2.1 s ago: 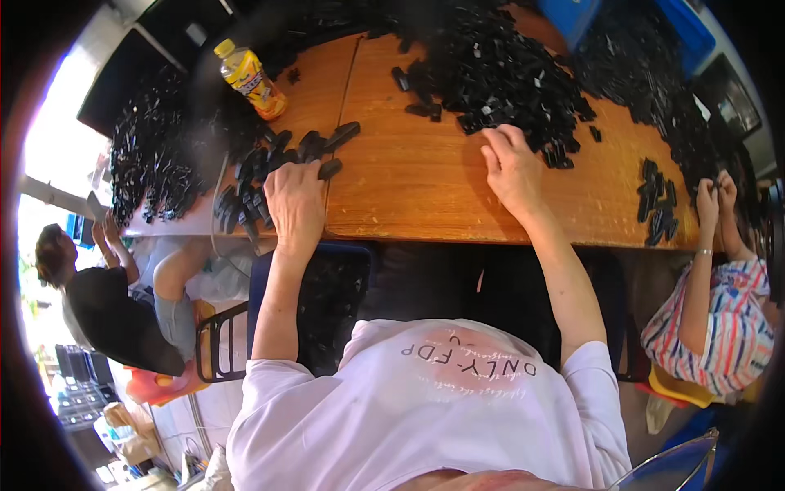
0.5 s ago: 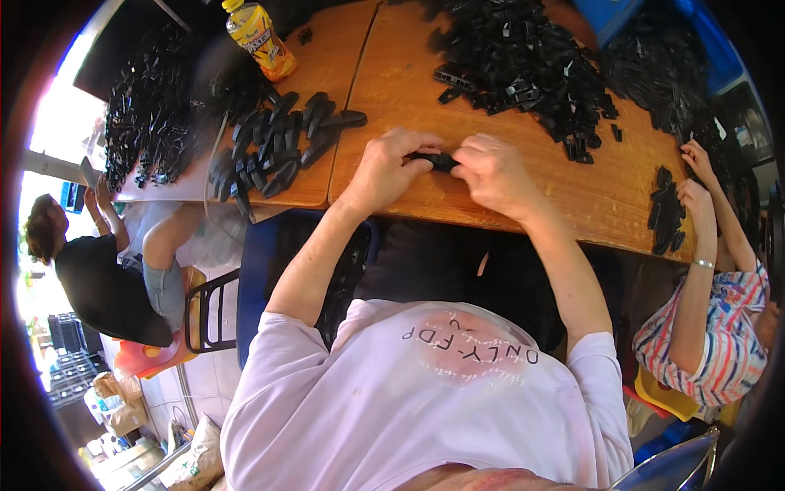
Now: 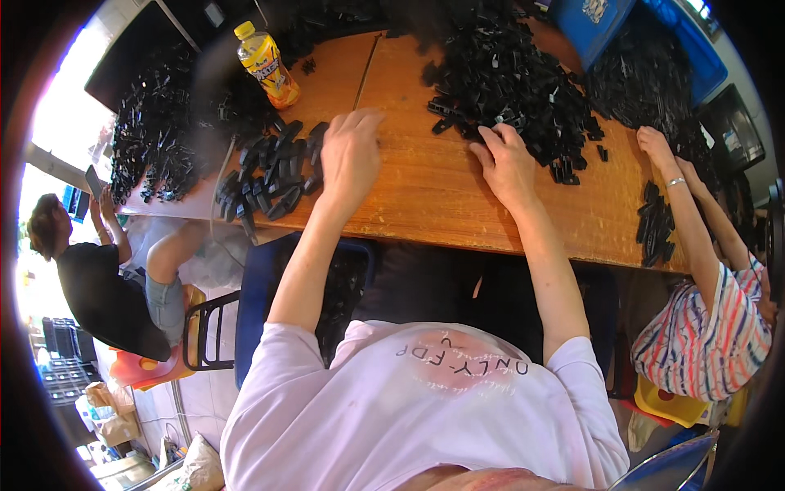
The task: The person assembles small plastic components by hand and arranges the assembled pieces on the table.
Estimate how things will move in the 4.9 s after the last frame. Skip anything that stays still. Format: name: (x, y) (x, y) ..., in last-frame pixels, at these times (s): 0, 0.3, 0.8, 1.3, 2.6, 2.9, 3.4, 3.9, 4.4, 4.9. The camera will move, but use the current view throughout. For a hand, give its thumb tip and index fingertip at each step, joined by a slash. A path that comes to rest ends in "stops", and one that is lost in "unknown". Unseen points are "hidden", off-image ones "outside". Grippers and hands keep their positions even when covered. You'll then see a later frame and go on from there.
long black plastic shell: (372, 163) (338, 148) (338, 148) (338, 148) (338, 148) hidden hidden hidden hidden hidden
long black plastic shell: hidden hidden (407, 150) (425, 166) (354, 150) hidden hidden hidden hidden hidden
small black plastic clip: (476, 135) (474, 143) (474, 181) (445, 171) hidden hidden hidden hidden hidden hidden
long black plastic shell: hidden hidden hidden hidden (417, 169) (406, 147) (346, 157) stops
bunch of black plastic parts: hidden hidden hidden hidden hidden hidden outside outside (414, 57) (414, 109)
left hand: (374, 131)/(380, 114) (433, 108)/(434, 94) (379, 167)/(385, 157) (410, 175)/(413, 151) (408, 168)/(426, 142) (388, 151)/(403, 131) (412, 61)/(416, 38) (462, 17)/outside (444, 49)/(442, 37) (449, 76)/(440, 54)
right hand: (478, 142)/(483, 131) (475, 149)/(477, 146) (478, 194)/(482, 185) (445, 182)/(450, 167) (430, 171)/(438, 170) (436, 146)/(433, 139) (487, 166)/(491, 158) (494, 176)/(495, 167) (494, 171)/(493, 158) (486, 177)/(483, 170)

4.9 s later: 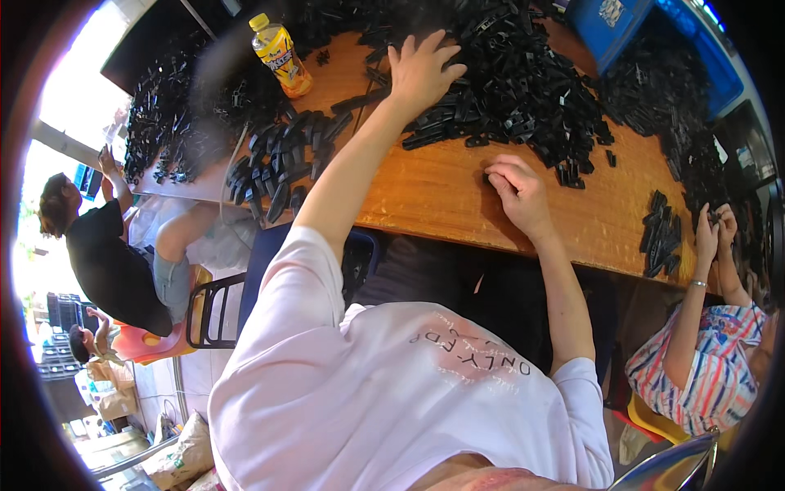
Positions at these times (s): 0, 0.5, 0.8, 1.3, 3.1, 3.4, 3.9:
long black plastic shell: hidden (432, 160) (433, 169) (446, 192) (343, 169) (343, 169) hidden
small black plastic clip: hidden (519, 178) (517, 188) (468, 194) hidden hidden hidden
long black plastic shell: hidden hidden hidden hidden (438, 185) (442, 187) (399, 148)
left hand: (462, 73)/(453, 51) (419, 193)/(432, 183) (425, 163)/(451, 147) (436, 194)/(451, 177) (424, 185)/(435, 171) (426, 188)/(437, 173) (388, 156)/(390, 142)
right hand: (492, 175)/(490, 168) (518, 187)/(525, 172) (517, 200)/(521, 183) (469, 200)/(475, 192) (465, 199)/(470, 189) (464, 196)/(467, 187) (460, 146)/(457, 131)

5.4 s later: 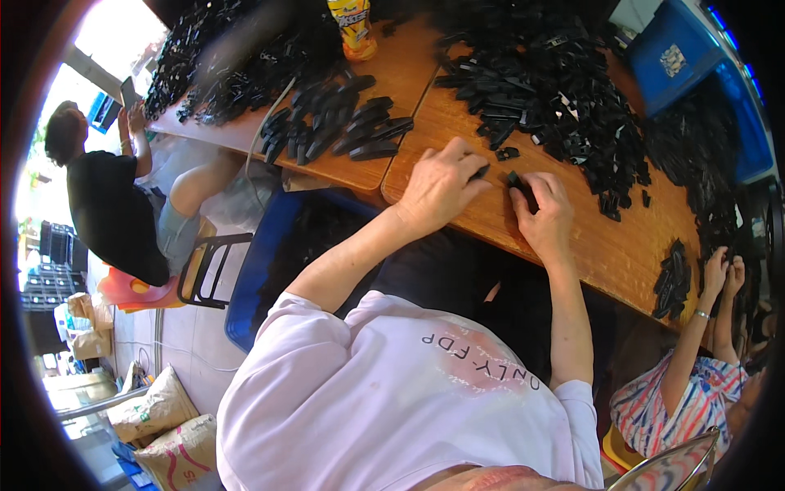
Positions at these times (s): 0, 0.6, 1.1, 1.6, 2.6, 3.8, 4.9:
long black plastic shell: (478, 173) (473, 200) (483, 194) (477, 193) hidden hidden hidden
small black plastic clip: (514, 180) (525, 179) (506, 201) hidden hidden hidden hidden
long black plastic shell: hidden hidden hidden hidden (456, 122) (466, 182) (462, 183)
small black plastic clip: (507, 153) (507, 153) (507, 153) (507, 153) (509, 182) (494, 190) hidden
left hand: (476, 179)/(483, 160) (463, 188)/(488, 180) (469, 196)/(485, 181) (471, 198)/(487, 180) (443, 128)/(457, 110) (460, 185)/(474, 167) (462, 187)/(477, 168)
right hand: (516, 191)/(522, 177) (522, 188)/(528, 179) (509, 210)/(514, 199) (490, 205)/(503, 211) (518, 176)/(532, 190) (496, 199)/(501, 189) (470, 207)/(478, 204)

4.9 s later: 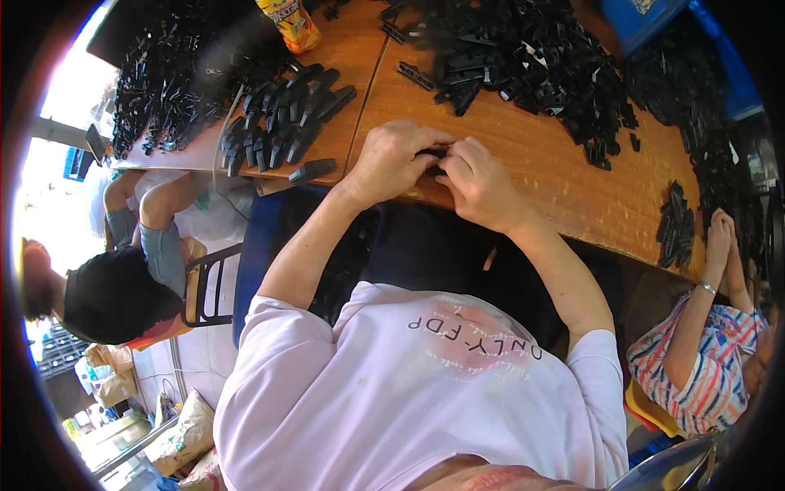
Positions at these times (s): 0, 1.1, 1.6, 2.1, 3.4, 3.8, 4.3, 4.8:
long black plastic shell: (432, 153) (445, 158) (442, 159) (379, 144) (334, 106) stops
small black plastic clip: hidden (504, 196) (467, 163) hidden hidden hidden hidden hidden
small black plastic clip: hidden hidden hidden (463, 105) (464, 166) (488, 155) (481, 144) hidden
left hand: (431, 159)/(443, 136) (436, 159)/(446, 139) (436, 161)/(447, 141) (366, 152)/(369, 133) (440, 126)/(438, 109) (449, 135)/(462, 127) (450, 148)/(468, 134) (451, 157)/(467, 135)
right hand: (443, 179)/(450, 174) (510, 202)/(504, 189) (473, 173)/(479, 162) (459, 122)/(464, 101) (471, 171)/(469, 160) (493, 160)/(495, 145) (485, 148)/(487, 135) (478, 157)/(481, 151)

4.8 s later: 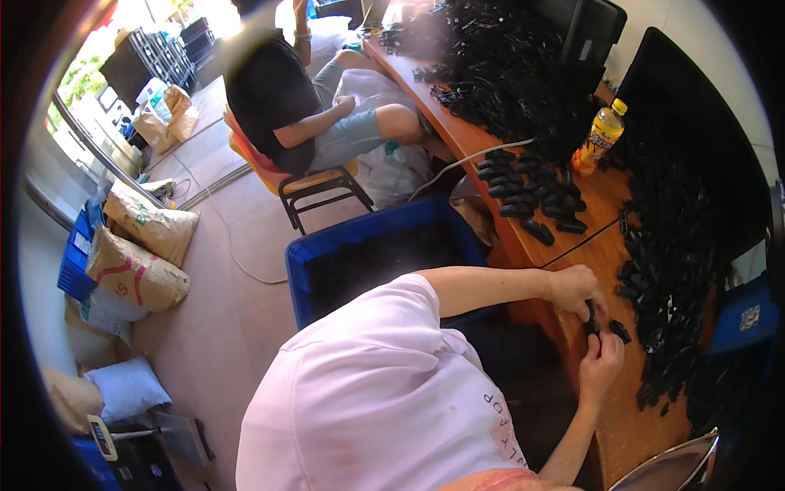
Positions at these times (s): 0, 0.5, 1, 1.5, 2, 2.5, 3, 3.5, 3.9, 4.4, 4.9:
long black plastic shell: (591, 319) (586, 300) (567, 239) (567, 239) (567, 239) (567, 239) (567, 239) hidden hidden hidden hidden
long black plastic shell: (619, 331) (619, 331) (617, 329) (614, 328) (612, 326) (599, 328) (595, 332) (583, 283) (570, 244) stops
small black plastic clip: hidden hidden hidden hidden (603, 356) (607, 362) (593, 341) hidden hidden hidden hidden
long black plastic shell: hidden hidden hidden hidden (628, 293) (628, 293) (628, 293) (628, 293) (621, 300) (599, 327) (597, 319)
small black plastic clip: hidden hidden hidden hidden hidden hidden hidden hidden (610, 356) (610, 351) (598, 330)
left hand: (583, 321)/(601, 318) (575, 300)/(590, 296) (614, 353)/(631, 340) (596, 337)/(610, 332) (589, 327)/(607, 322) (582, 320)/(599, 314) (581, 328)/(600, 323) (589, 261)/(606, 255) (606, 304)/(615, 293) (590, 316)/(604, 315) (591, 326)/(611, 319)
right hand: (593, 335)/(598, 334) (620, 346)/(630, 338) (638, 354)/(649, 342) (635, 369)/(644, 362) (613, 356)/(616, 355) (604, 363)/(612, 359) (588, 342)/(599, 344) (627, 350)/(640, 352) (616, 359)/(618, 357) (606, 354)/(615, 349) (593, 329)/(598, 333)

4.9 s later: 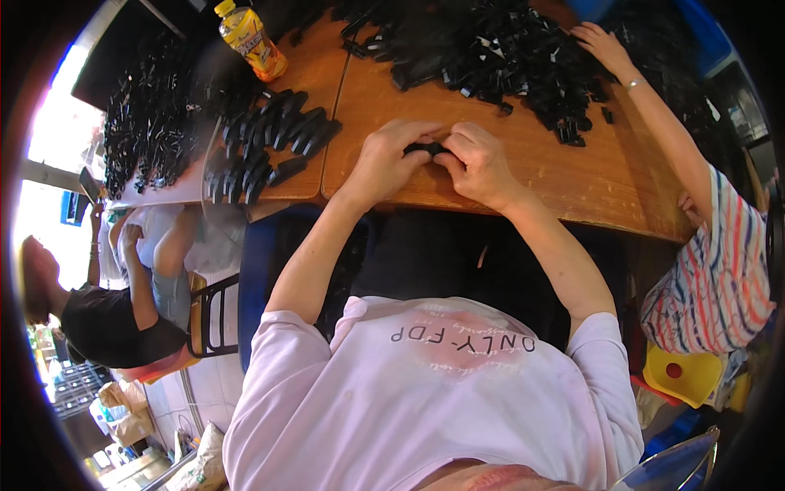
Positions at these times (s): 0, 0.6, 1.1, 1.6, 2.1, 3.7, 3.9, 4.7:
long black plastic shell: (424, 149) (373, 130) (334, 117) stops
long black plastic shell: hidden hidden hidden (449, 146) (443, 139) (405, 144) (392, 140) (345, 127)
left hand: (433, 156)/(442, 128) (416, 75)/(404, 69) (418, 123)/(421, 108) (448, 151)/(451, 146) (450, 152)/(453, 142) (389, 153)/(405, 120) (365, 103)/(377, 81) (403, 138)/(406, 132)
right hand: (439, 154)/(448, 151) (520, 120)/(502, 101) (492, 130)/(489, 117) (516, 142)/(493, 135) (498, 128)/(502, 118) (452, 136)/(454, 123) (492, 107)/(496, 94) (485, 149)/(491, 147)

